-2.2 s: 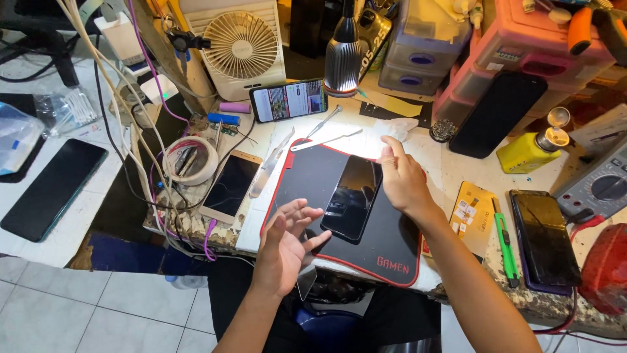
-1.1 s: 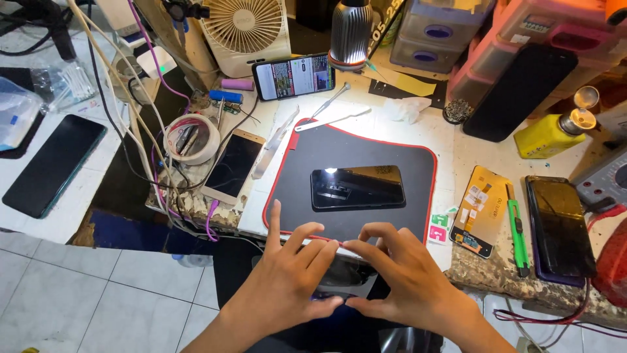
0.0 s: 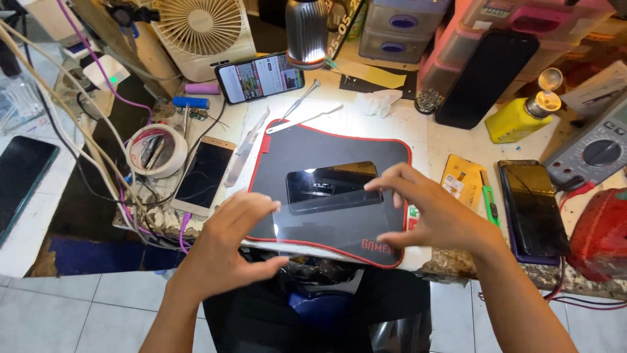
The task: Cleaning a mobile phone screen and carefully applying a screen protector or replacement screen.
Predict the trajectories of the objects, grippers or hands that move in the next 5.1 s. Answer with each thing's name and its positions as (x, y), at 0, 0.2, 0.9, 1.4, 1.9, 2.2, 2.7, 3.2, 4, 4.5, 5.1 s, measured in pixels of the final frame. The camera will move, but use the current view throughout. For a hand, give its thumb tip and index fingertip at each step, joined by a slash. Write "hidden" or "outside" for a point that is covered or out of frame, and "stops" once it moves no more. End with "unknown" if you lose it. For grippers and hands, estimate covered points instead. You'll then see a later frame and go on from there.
clear glass screen protector: (328, 224) (331, 189) (334, 187) (334, 186) (334, 187) (334, 186) (335, 185) (335, 186) (335, 187) (335, 186) (335, 194)
left hand: (288, 260)/(280, 211) (290, 218)/(289, 174) (293, 213)/(292, 173) (294, 212)/(292, 171) (293, 213)/(292, 172) (293, 213)/(291, 172) (293, 214)/(292, 173) (295, 212)/(293, 172) (293, 214)/(292, 173) (295, 214)/(292, 172) (293, 219)/(293, 179)
right hand: (380, 243)/(364, 192) (375, 205)/(366, 156) (375, 201)/(369, 161) (374, 202)/(370, 163) (374, 202)/(370, 162) (374, 203)/(371, 162) (378, 203)/(373, 160) (385, 184)/(377, 163) (386, 183)/(377, 162) (384, 193)/(377, 166) (378, 216)/(374, 172)

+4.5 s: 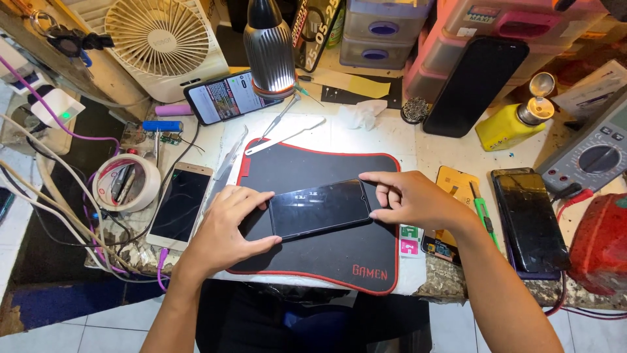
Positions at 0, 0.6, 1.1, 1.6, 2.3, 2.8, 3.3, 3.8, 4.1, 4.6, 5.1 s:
right hand: (373, 214)/(365, 184) (368, 239)/(361, 191) (367, 239)/(357, 194) (369, 239)/(355, 194) (330, 243)/(324, 184) (355, 247)/(348, 173) (371, 238)/(356, 172) (375, 234)/(359, 168) (375, 234)/(360, 168) (366, 236)/(357, 172) (372, 220)/(362, 190)

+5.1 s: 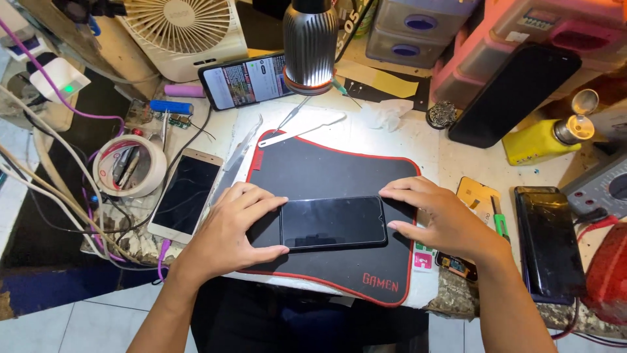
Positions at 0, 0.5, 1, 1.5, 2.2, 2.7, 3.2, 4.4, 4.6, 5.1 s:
left hand: (286, 250)/(286, 205) (286, 249)/(288, 202) (286, 250)/(288, 203) (286, 249)/(289, 203) (292, 257)/(288, 210) (325, 281)/(291, 249) (328, 284)/(294, 254) stops
right hand: (389, 228)/(380, 195) (383, 234)/(378, 194) (382, 244)/(379, 194) (379, 247)/(378, 195) (384, 241)/(370, 190) (390, 216)/(353, 180) (389, 213)/(358, 179) (384, 190)/(362, 175) (384, 192)/(361, 174) (383, 212)/(356, 181)

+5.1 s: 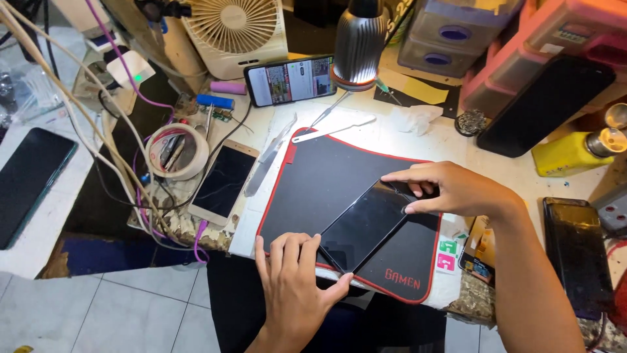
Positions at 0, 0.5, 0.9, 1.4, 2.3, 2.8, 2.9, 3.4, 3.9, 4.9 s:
black smartphone: (362, 227) (366, 226) (365, 227) (365, 228) (363, 210) stops
clear glass screen protector: (362, 227) (366, 226) (365, 227) (365, 228) (363, 210) stops
left hand: (349, 274)/(319, 244) (349, 275)/(319, 243) (350, 275)/(318, 244) (350, 275)/(318, 244) (325, 242)/(318, 200) (323, 239)/(318, 199) stops
right hand: (407, 211)/(382, 180) (408, 212)/(382, 178) (406, 208)/(382, 177) (406, 205)/(381, 181) (409, 209)/(396, 174) (415, 222)/(398, 174) (414, 221)/(397, 174) (416, 220)/(397, 174) (413, 217)/(401, 176) (413, 219)/(394, 179)

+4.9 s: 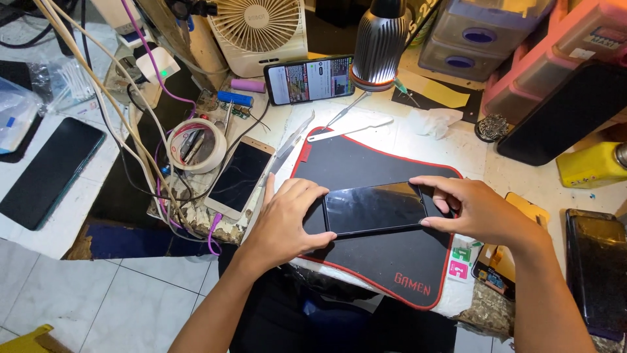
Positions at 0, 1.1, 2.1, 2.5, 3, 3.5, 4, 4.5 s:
right hand: (425, 224)/(408, 183) (425, 224)/(407, 184) (425, 223)/(416, 180) (426, 224)/(418, 181) (426, 219)/(408, 180) (427, 223)/(409, 183) (429, 215)/(418, 180) (439, 197)/(426, 170)

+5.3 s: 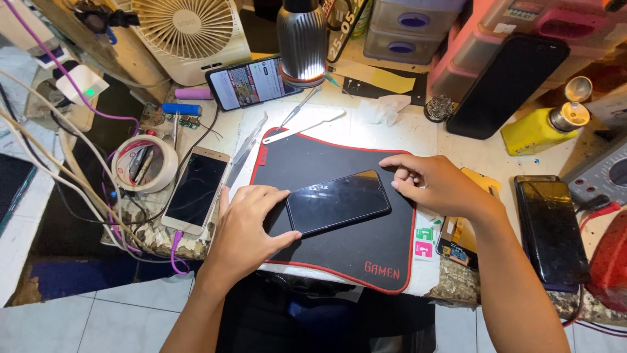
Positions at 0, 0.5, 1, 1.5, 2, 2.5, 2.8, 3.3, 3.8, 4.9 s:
black smartphone: (338, 203) (336, 203) (336, 203) (338, 203) (339, 203) (342, 178) stops
clear glass screen protector: (338, 203) (336, 203) (336, 203) (338, 203) (339, 203) (342, 178) stops
left hand: (297, 235)/(289, 195) (296, 236)/(286, 194) (298, 235)/(288, 197) (298, 237)/(289, 197) (294, 238)/(285, 196) (293, 202)/(288, 161) (294, 196)/(291, 158) stops
right hand: (396, 183)/(381, 162) (395, 185)/(381, 161) (390, 196)/(374, 171) (384, 217)/(369, 173) (384, 219)/(377, 169) (386, 197)/(384, 151) (385, 197)/(385, 149) (386, 197)/(384, 151) (385, 196)/(385, 151) (392, 196)/(385, 148)

